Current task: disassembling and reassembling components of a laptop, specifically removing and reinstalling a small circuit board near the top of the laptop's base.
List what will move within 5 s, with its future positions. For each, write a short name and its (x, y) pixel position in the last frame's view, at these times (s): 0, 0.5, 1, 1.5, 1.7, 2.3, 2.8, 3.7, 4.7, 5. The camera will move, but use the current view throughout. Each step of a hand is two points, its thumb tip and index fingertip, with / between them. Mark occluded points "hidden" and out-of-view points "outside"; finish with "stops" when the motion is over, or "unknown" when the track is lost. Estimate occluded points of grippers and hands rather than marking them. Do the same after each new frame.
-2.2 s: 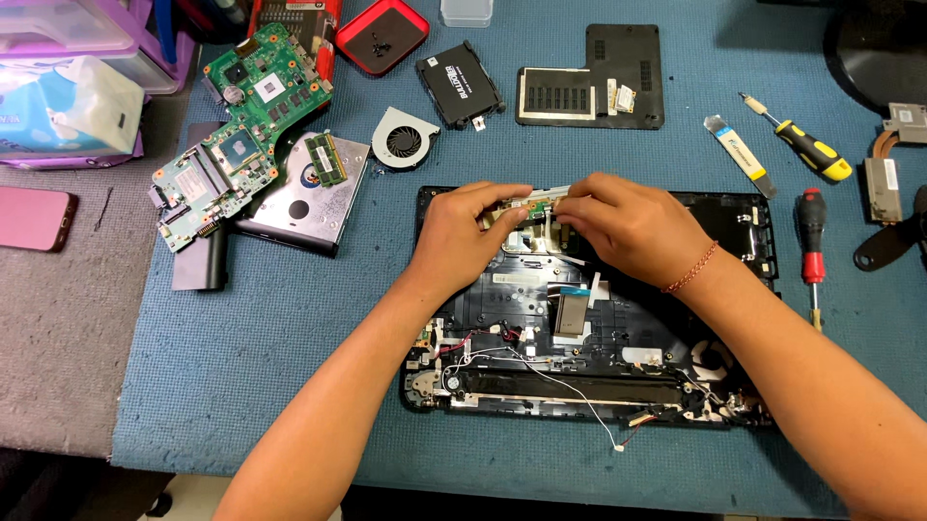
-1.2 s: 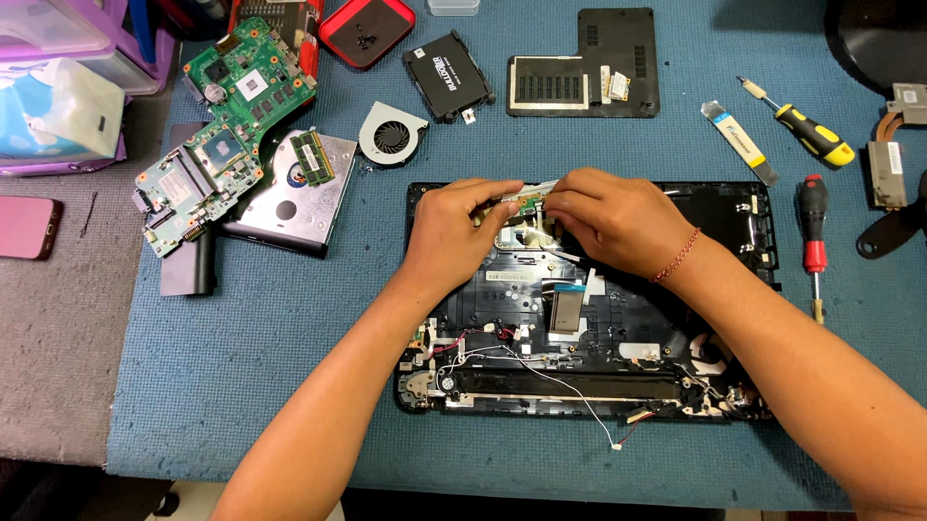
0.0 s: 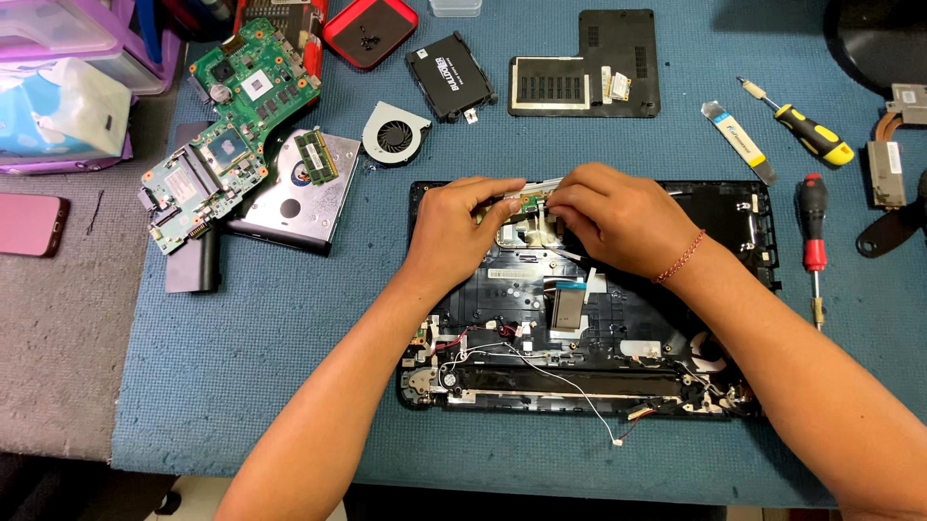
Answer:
metal tweezers: hidden (667, 198) (666, 204) (665, 210) (665, 212) (672, 203) (667, 196) (691, 194) hidden hidden
right hand: (559, 206)/(562, 207) (557, 208)/(557, 209) (554, 208)/(554, 207) (554, 207)/(550, 208) (555, 209)/(552, 209) (559, 200)/(557, 198) (556, 204)/(550, 204) (576, 188)/(568, 185) (567, 199)/(563, 200) (567, 201)/(561, 200)

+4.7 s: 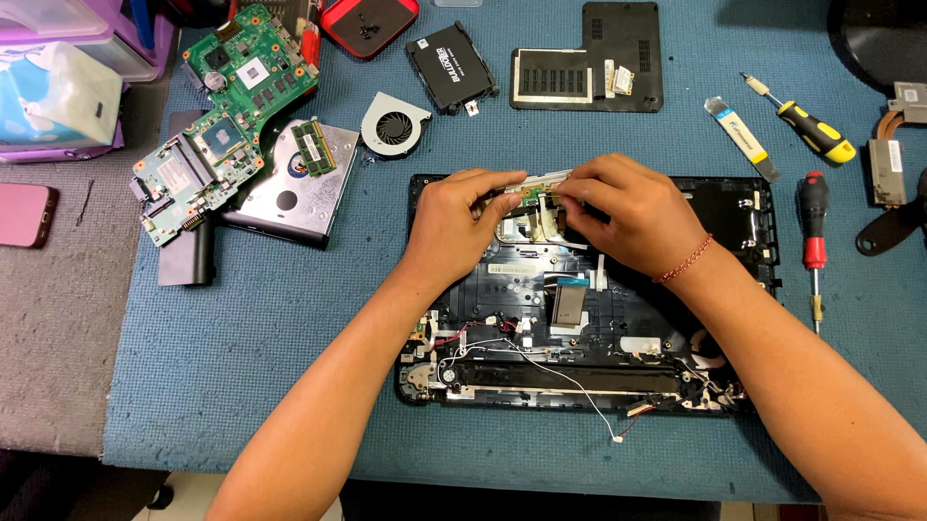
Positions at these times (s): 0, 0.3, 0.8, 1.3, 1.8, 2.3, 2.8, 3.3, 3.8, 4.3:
left hand: (517, 195)/(526, 178) (515, 195)/(528, 178) (516, 195)/(528, 178) (517, 197)/(528, 180) (517, 195)/(527, 179) (516, 195)/(527, 178) (516, 193)/(527, 176) (515, 215)/(526, 176) stops
right hand: (568, 194)/(564, 195) (568, 196)/(562, 195) (580, 177)/(573, 175) (568, 191)/(561, 189) (552, 188)/(555, 178) (554, 191)/(559, 166) (563, 197)/(548, 193) (570, 203)/(565, 201) stops

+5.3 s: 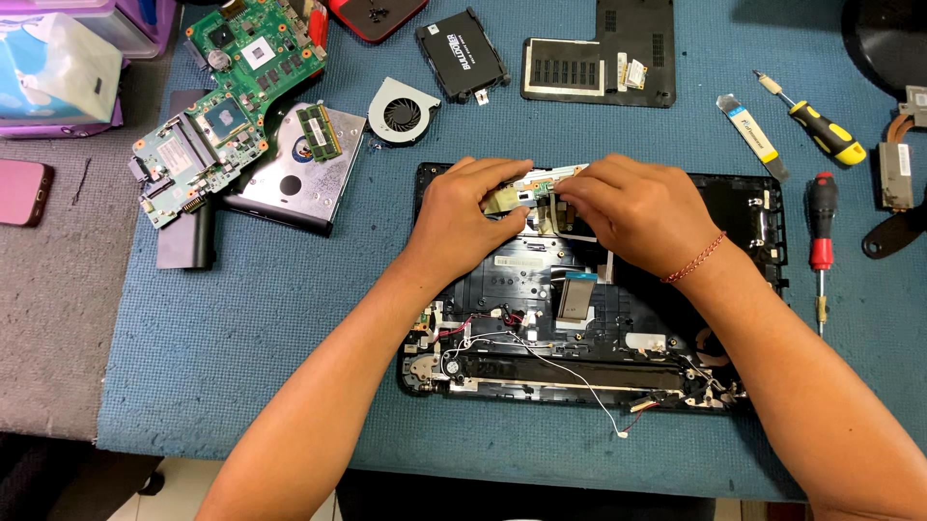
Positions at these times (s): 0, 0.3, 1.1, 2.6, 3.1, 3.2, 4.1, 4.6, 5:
small green circuit board with metal bracket and ribbon cables: (537, 185) (536, 186) (525, 192) (539, 188) (542, 186) (545, 184) (551, 188) (551, 179) (564, 170)
metal tweezers: hidden hidden (658, 140) (682, 162) hidden hidden hidden (707, 184) (642, 165)
left hand: (525, 210)/(531, 166) (525, 209)/(531, 167) (522, 211)/(527, 172) (520, 210)/(530, 173) (521, 204)/(537, 161) (520, 203)/(536, 157) (533, 192)/(536, 155) (531, 186)/(529, 146) (531, 178)/(525, 140)
right hand: (573, 192)/(568, 191) (570, 191)/(568, 192) (567, 181)/(567, 185) (574, 185)/(577, 185) (579, 197)/(571, 190) (578, 205)/(571, 198) (573, 207)/(583, 189) (586, 201)/(590, 190) (601, 167)/(606, 160)

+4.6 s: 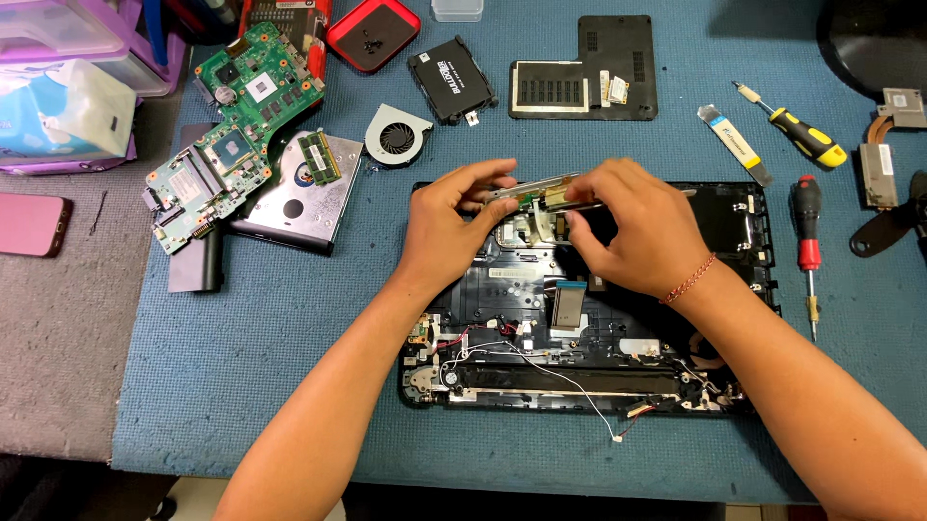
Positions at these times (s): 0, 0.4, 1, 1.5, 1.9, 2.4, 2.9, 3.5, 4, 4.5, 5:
small green circuit board with metal bracket and ribbon cables: (533, 194) (541, 185) (564, 211) (634, 171) (905, 94) (921, 155) (874, 152) (896, 171) stops
metal tweezers: (685, 192) (622, 177) hidden hidden hidden hidden outside (722, 196) (751, 174) (772, 165) (731, 194)
left hand: (518, 201)/(514, 164) (516, 194)/(509, 159) (523, 220)/(508, 158) (535, 243)/(537, 189) (493, 221)/(495, 179) (474, 203)/(474, 166) (519, 244)/(525, 210) (524, 250)/(540, 205) (524, 252)/(538, 206) (480, 204)/(479, 166) (498, 199)/(483, 170)
right hand: (572, 213)/(575, 203) (583, 181)/(587, 174) (616, 211)/(614, 193) (693, 199)/(691, 181) outside outside (875, 150)/(889, 145) (724, 210)/(710, 190) (755, 195)/(741, 162) (740, 186)/(746, 166) (714, 166)/(712, 145)

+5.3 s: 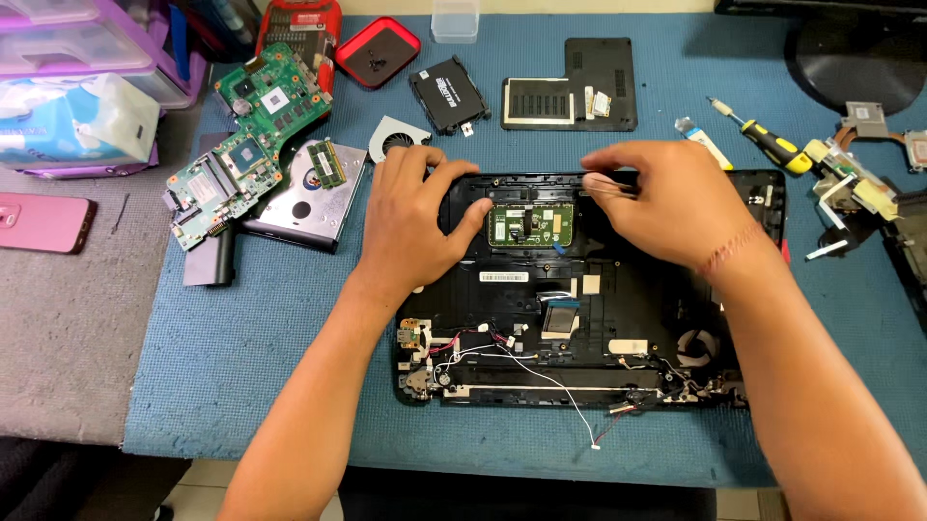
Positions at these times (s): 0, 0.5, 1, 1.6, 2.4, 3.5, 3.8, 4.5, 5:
metal tweezers: (614, 188) (577, 134) (578, 145) (566, 161) (546, 177) (527, 164) (537, 155) (565, 131) (797, 215)
left hand: (487, 198)/(471, 173) (484, 199)/(468, 173) (482, 196)/(468, 170) (483, 197)/(467, 171) (471, 190)/(464, 182) (472, 187)/(464, 182) (465, 183)/(464, 179) (461, 190)/(464, 186) (467, 194)/(469, 193)
right hand: (596, 186)/(587, 170) (568, 182)/(531, 163) (566, 184)/(529, 173) (554, 188)/(549, 190) (538, 188)/(543, 188) (519, 187)/(522, 176) (475, 186)/(484, 175) (550, 149)/(560, 140) (792, 222)/(800, 225)

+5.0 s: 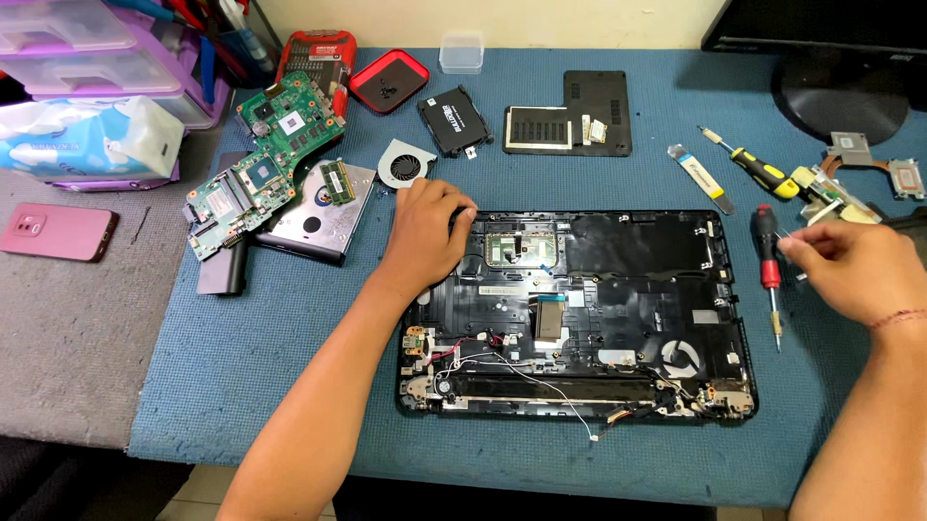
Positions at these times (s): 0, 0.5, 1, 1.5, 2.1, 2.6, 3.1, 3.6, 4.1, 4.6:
metal tweezers: (789, 239) (818, 342) (809, 340) (812, 337) outside outside (887, 282) (825, 293) (833, 357) (821, 350)
left hand: (472, 212)/(474, 212) (512, 256)/(514, 242) (532, 283)/(544, 274) (529, 280)/(540, 251) (502, 234)/(487, 187) (499, 233)/(482, 184) (483, 228)/(477, 197) (463, 224)/(466, 209) (437, 212)/(434, 210) (435, 213)/(436, 203)
right hand: (784, 245)/(793, 248) (799, 294)/(815, 284) (800, 302)/(815, 286) (803, 300)/(818, 284) outside outside (808, 213)/(788, 200) (787, 252)/(790, 218) (806, 318)/(821, 299) (798, 302)/(831, 302)

